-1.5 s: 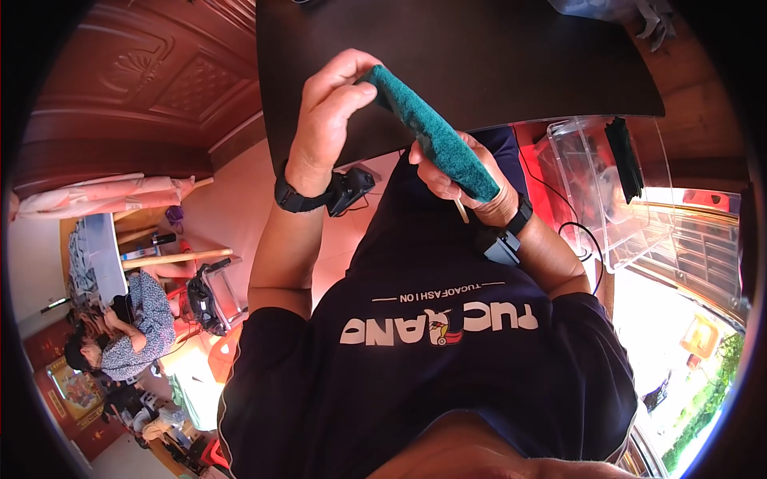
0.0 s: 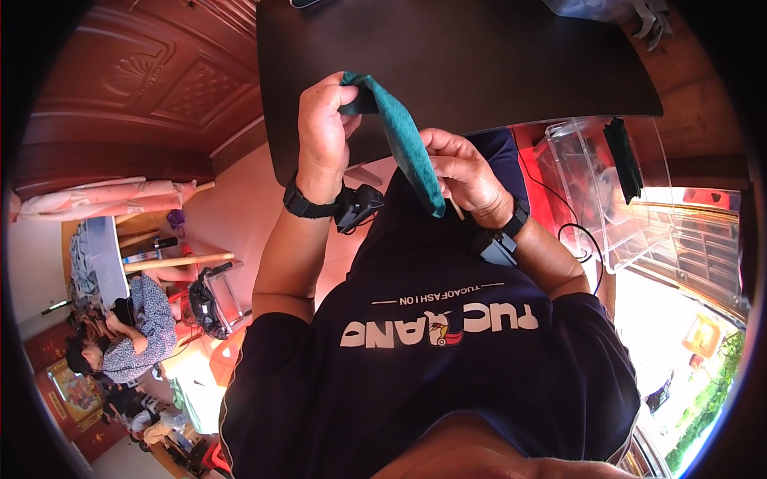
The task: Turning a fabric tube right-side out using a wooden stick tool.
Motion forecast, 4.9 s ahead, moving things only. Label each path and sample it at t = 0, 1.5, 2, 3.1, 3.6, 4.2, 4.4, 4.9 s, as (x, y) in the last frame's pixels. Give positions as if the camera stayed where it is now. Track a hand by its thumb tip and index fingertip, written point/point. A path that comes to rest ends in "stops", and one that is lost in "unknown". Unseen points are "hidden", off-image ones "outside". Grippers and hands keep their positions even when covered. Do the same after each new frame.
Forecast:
teal velvet fabric tube: (401, 134) (383, 89) (387, 92) (391, 90) (371, 99) (381, 96) (375, 96) (383, 101)
thin wooden stick: (451, 196) (426, 137) (426, 135) (430, 140) (423, 136) stops
left hand: (345, 88)/(359, 89) (351, 91)/(373, 66) (378, 91)/(395, 86) (376, 94)/(392, 98) (331, 87)/(349, 76) (349, 89)/(363, 87) (340, 84)/(358, 79) (352, 93)/(371, 83)
right hand: (422, 155)/(403, 152) (428, 142)/(411, 145) (429, 137)/(413, 139) (431, 140)/(414, 139) (427, 142)/(413, 141) stops

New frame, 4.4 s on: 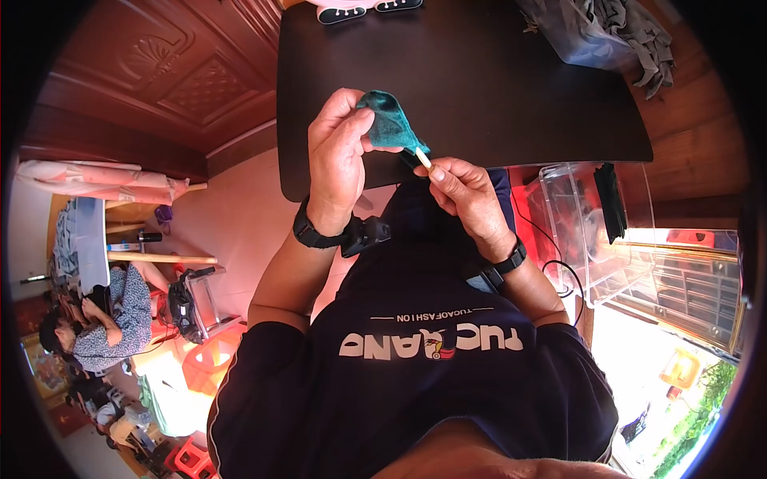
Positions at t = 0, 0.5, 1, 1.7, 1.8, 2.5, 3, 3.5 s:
teal velvet fabric tube: (391, 125) (397, 130) (389, 126) (392, 117) (392, 115) (392, 119) (404, 116) (393, 129)
left hand: (362, 108)/(379, 106) (371, 119)/(389, 111) (361, 108)/(381, 101) (363, 96)/(385, 96) (363, 94)/(387, 96) (360, 99)/(390, 98) (377, 110)/(400, 105) (368, 109)/(388, 95)
right hand: (434, 170)/(417, 174) (432, 171)/(414, 176) (441, 167)/(422, 183) stops

